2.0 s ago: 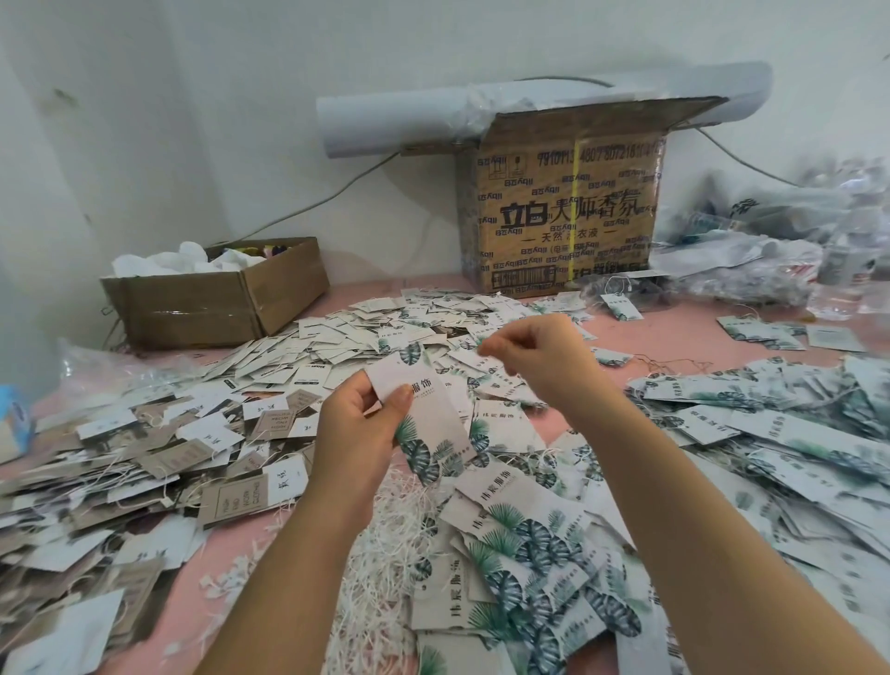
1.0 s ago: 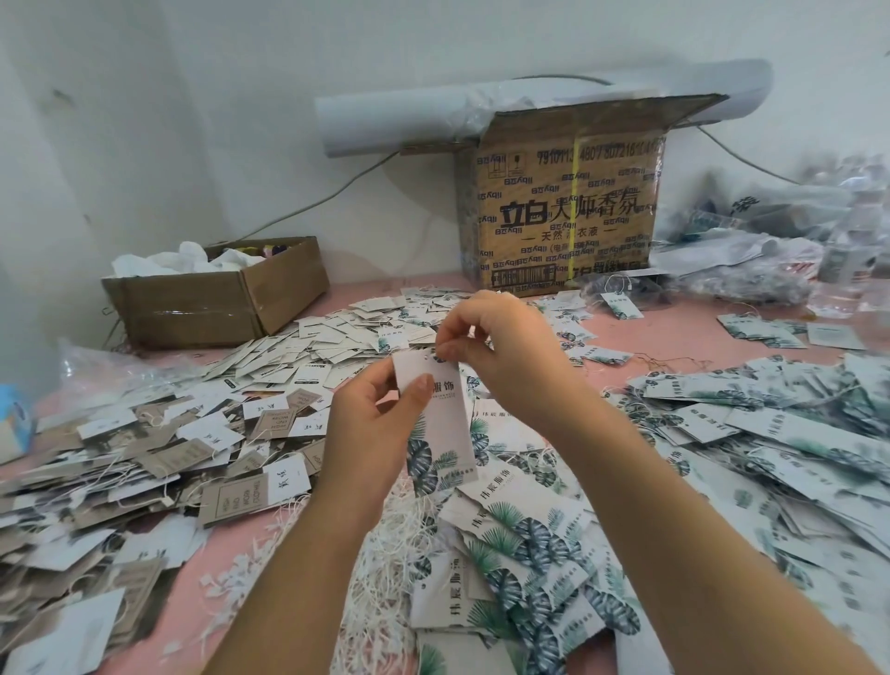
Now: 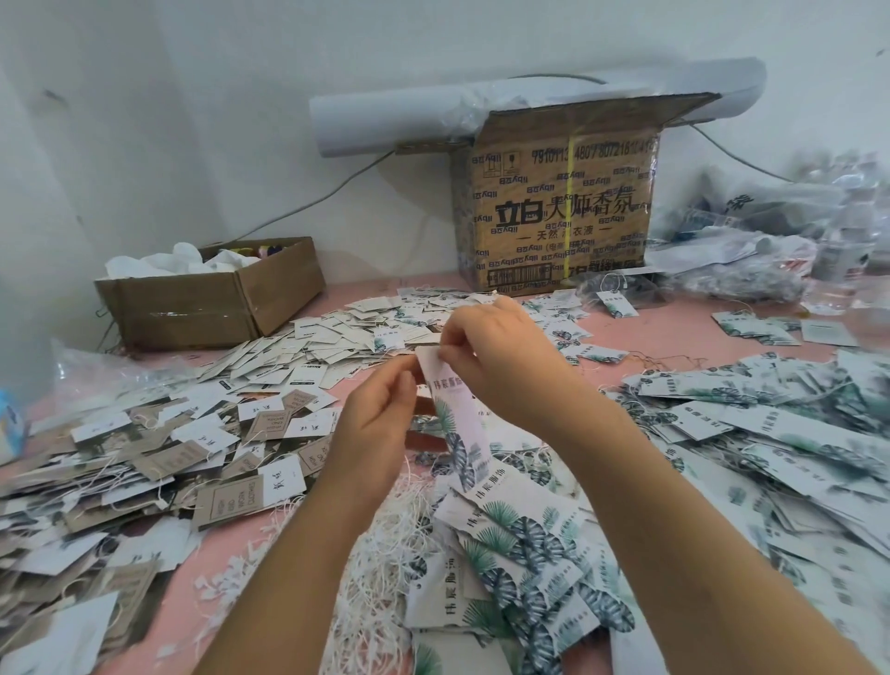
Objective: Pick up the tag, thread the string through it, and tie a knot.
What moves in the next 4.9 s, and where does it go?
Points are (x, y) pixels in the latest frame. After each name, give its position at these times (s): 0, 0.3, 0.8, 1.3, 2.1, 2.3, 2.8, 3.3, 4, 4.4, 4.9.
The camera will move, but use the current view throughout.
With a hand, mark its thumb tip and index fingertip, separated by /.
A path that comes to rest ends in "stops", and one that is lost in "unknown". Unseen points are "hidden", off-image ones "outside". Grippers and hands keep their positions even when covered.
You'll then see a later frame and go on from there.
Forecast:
white leaf-print hang tag: (455, 418) (441, 425) (434, 429) (408, 425) (443, 444) (446, 450) (453, 456) (452, 455) (443, 452) (435, 458) (441, 460)
thin white string: (418, 360) (416, 363) (413, 368) (414, 369) (419, 365) (424, 378) (437, 390) (437, 393) (432, 389) (425, 387) (431, 391)
left hand: (415, 369)/(452, 363) (411, 375)/(426, 374) (408, 366)/(416, 372) (359, 356)/(373, 361) (397, 359)/(396, 348) (409, 362)/(407, 353) (425, 365)/(427, 367) (423, 370)/(423, 368) (422, 364)/(416, 366) (428, 355)/(415, 352) (428, 358)/(422, 365)
right hand: (434, 331)/(441, 343) (415, 357)/(416, 362) (411, 360)/(414, 366) (450, 371)/(463, 381) (428, 363)/(429, 355) (412, 365)/(416, 363) (422, 363)/(421, 369) (421, 366)/(428, 368) (414, 355)/(421, 369) stops

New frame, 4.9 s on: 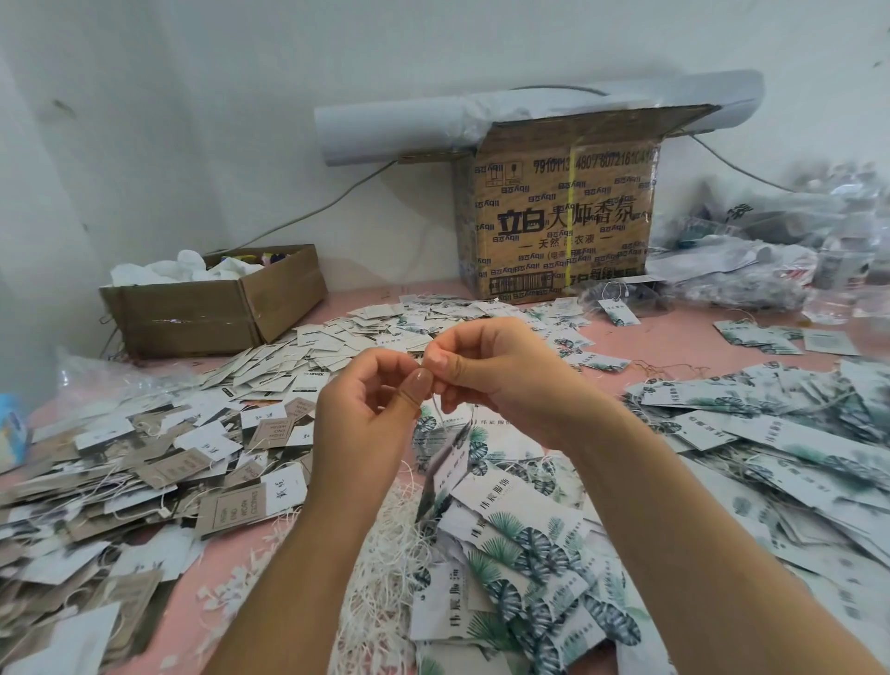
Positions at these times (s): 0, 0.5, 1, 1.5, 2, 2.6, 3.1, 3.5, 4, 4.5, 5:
white leaf-print hang tag: (448, 470) (460, 442) (477, 421) (416, 415) (398, 383) (439, 404) (506, 501) (497, 521) stops
thin white string: (437, 401) (459, 372) (468, 357) (454, 350) hidden hidden hidden hidden hidden hidden hidden
thin white string: hidden hidden hidden hidden hidden hidden (394, 466) (424, 439) (432, 399) (475, 375) hidden
left hand: (434, 368)/(428, 374) (512, 444)/(466, 382) (490, 422)/(449, 380) (438, 396)/(427, 391) (393, 358)/(405, 346) (371, 372)/(370, 369) (399, 464)/(404, 461) (425, 425)/(428, 441) (425, 406)/(428, 419) (422, 428)/(433, 433) (434, 457)/(420, 417)
right hand: (419, 363)/(423, 375) (453, 329)/(458, 340) (453, 320)/(458, 330) (470, 294)/(473, 298) (417, 391)/(405, 396) (440, 383)/(435, 395) (496, 452)/(503, 466) (421, 439)/(432, 417) (451, 365)/(442, 393) (495, 355)/(477, 358) (435, 431)/(439, 400)

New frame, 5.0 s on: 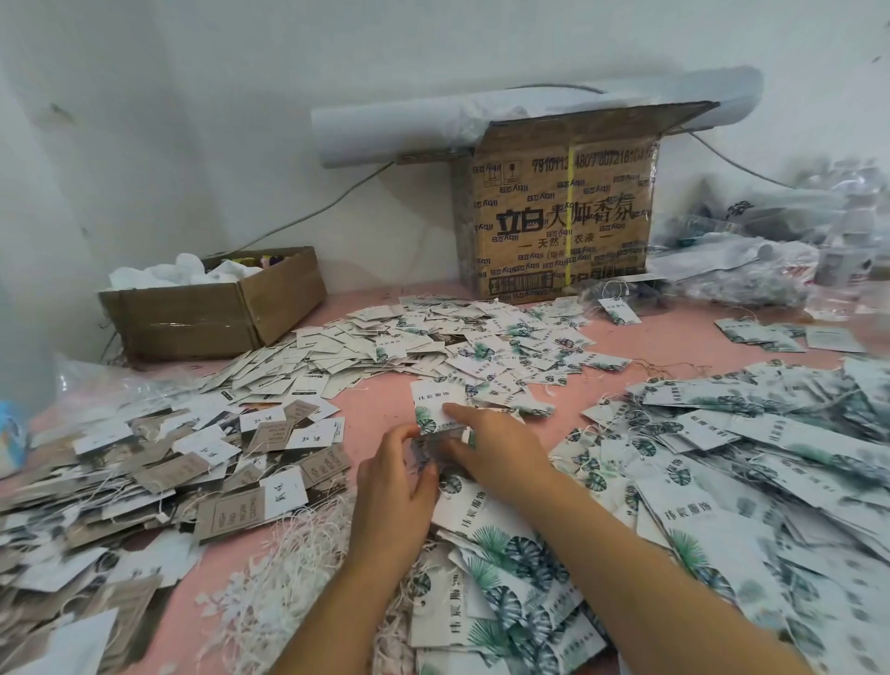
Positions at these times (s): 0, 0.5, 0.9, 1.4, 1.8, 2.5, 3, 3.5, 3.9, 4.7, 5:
white leaf-print hang tag: (437, 404) (425, 407) (429, 421) (423, 429) (426, 430) (427, 430) (419, 434) (420, 433) (420, 433) (417, 441) (416, 429)
white leaf-print hang tag: hidden hidden hidden (496, 436) (496, 436) (495, 422) (494, 418) (493, 424) (496, 422) (447, 412) (438, 406)
left hand: (434, 459)/(419, 418) (431, 455)/(409, 397) (403, 439)/(421, 428) (409, 454)/(406, 441) (412, 461)/(409, 440) (412, 461)/(410, 437) (404, 455)/(392, 419) (407, 455)/(407, 428) (406, 456)/(401, 428) (409, 455)/(407, 434) (418, 453)/(417, 431)
right hand: (435, 432)/(439, 402) (430, 413)/(430, 415) (430, 433)/(420, 429) (472, 396)/(473, 402) (476, 436)/(523, 441) (493, 428)/(515, 426) (514, 402)/(520, 423) (513, 411)/(526, 428) (518, 419)/(529, 431) (456, 419)/(473, 439) (442, 420)/(458, 439)

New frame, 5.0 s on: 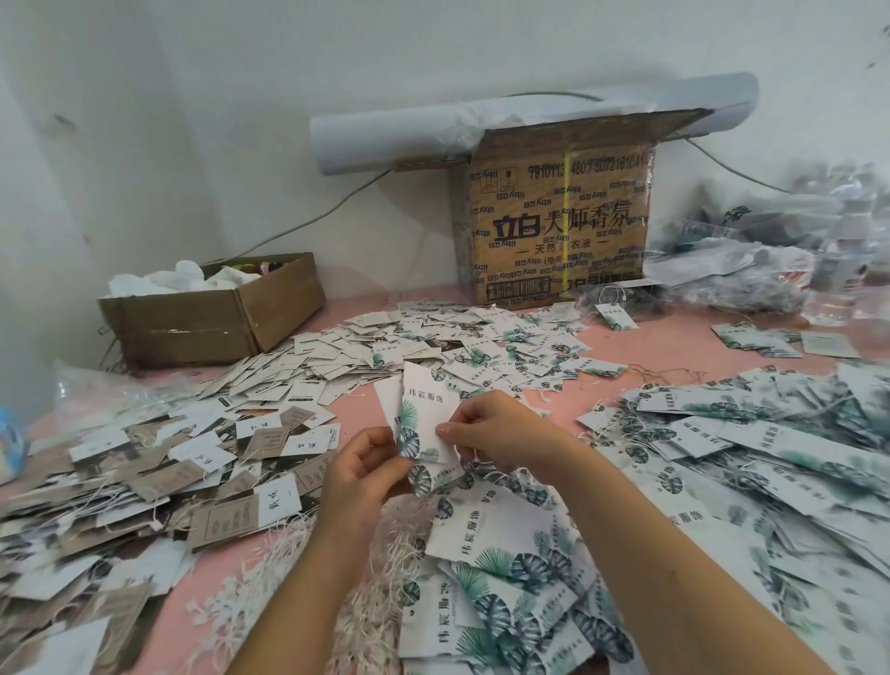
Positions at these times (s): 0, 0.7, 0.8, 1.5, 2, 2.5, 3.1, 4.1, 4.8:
white leaf-print hang tag: (403, 438) (402, 440) (401, 439) (412, 443) (418, 448) (419, 447) (422, 447) (419, 438) (416, 428)
white leaf-print hang tag: (428, 415) (420, 429) (420, 429) (422, 440) (426, 449) (425, 447) (432, 446) (435, 437) (447, 438)
thin white string: hidden hidden hidden (465, 351) (447, 391) (436, 389) (442, 392) (436, 386) hidden
left hand: (410, 461)/(410, 439) (411, 423)/(415, 420) (410, 423)/(416, 426) (402, 444)/(415, 436) (410, 451)/(418, 419) (408, 446)/(418, 412) (415, 439)/(423, 409) (417, 427)/(430, 399) (417, 420)/(434, 403)
right hand: (435, 428)/(450, 447) (483, 405)/(455, 411) (490, 405)/(464, 417) (480, 354)/(458, 338) (453, 389)/(446, 397) (445, 385)/(430, 390) (446, 383)/(441, 389) (436, 379)/(435, 384) (437, 367)/(438, 363)

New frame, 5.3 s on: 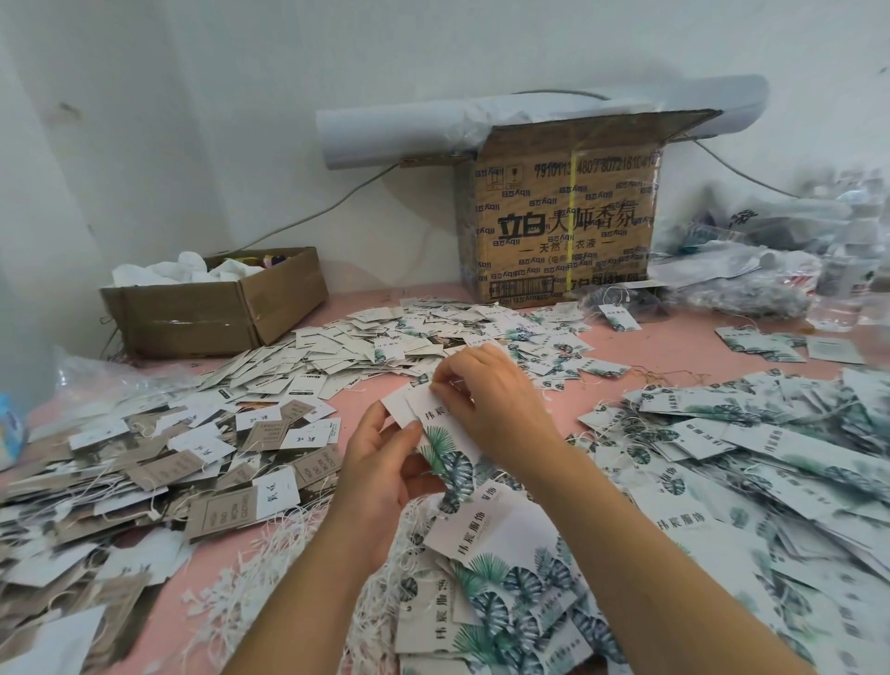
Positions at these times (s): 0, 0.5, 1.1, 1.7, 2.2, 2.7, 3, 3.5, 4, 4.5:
white leaf-print hang tag: (421, 429) (441, 445) (423, 452) (413, 445) (431, 441) (436, 449) stops
white leaf-print hang tag: (446, 441) (448, 445) (430, 452) (418, 445) (422, 455) stops
thin white string: hidden hidden hidden (429, 391) (422, 382) (416, 381) (414, 375) (419, 384) stops
left hand: (422, 420)/(432, 401) (406, 409)/(433, 392) (393, 399)/(407, 400) (355, 394)/(357, 396) (405, 388)/(402, 373) (418, 379)/(414, 358) (413, 378)/(401, 354) (429, 386)/(415, 359) (433, 389)/(413, 361) (422, 383)/(405, 355)
right hand: (432, 375)/(433, 373) (422, 381)/(422, 385) (399, 397)/(416, 412) (481, 372)/(488, 385) (442, 378)/(433, 378) (417, 376)/(411, 379) (413, 376)/(408, 378) (418, 381)/(420, 386) (417, 382)/(420, 388) (421, 382)/(411, 383)

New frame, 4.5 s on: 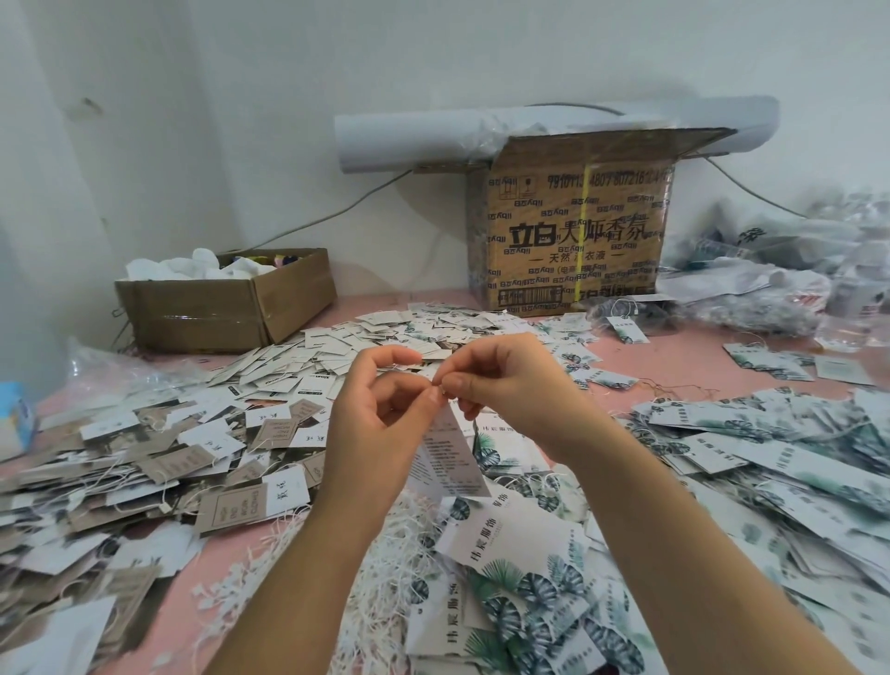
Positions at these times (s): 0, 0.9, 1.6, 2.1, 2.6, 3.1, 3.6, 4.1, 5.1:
white leaf-print hang tag: (452, 454) (448, 449) (434, 426) (433, 423) (433, 419) (537, 532) hidden hidden hidden
white leaf-print hang tag: (442, 462) (450, 452) (438, 429) (436, 423) (433, 417) (538, 532) (552, 551) stops
thin white string: (437, 385) (433, 379) (457, 330) (441, 359) hidden hidden hidden hidden hidden
thin white string: hidden hidden hidden hidden hidden hidden hidden (424, 492) (440, 440)
left hand: (441, 386)/(426, 358) (481, 425)/(409, 358) (456, 411)/(442, 382) unknown
right hand: (440, 385)/(431, 386) (443, 358)/(439, 366) (480, 317)/(474, 320) (461, 359)/(437, 363) (453, 361)/(446, 361) (522, 445)/(510, 458) (511, 444)/(504, 453) (480, 432)/(480, 444) (438, 424)/(440, 432)

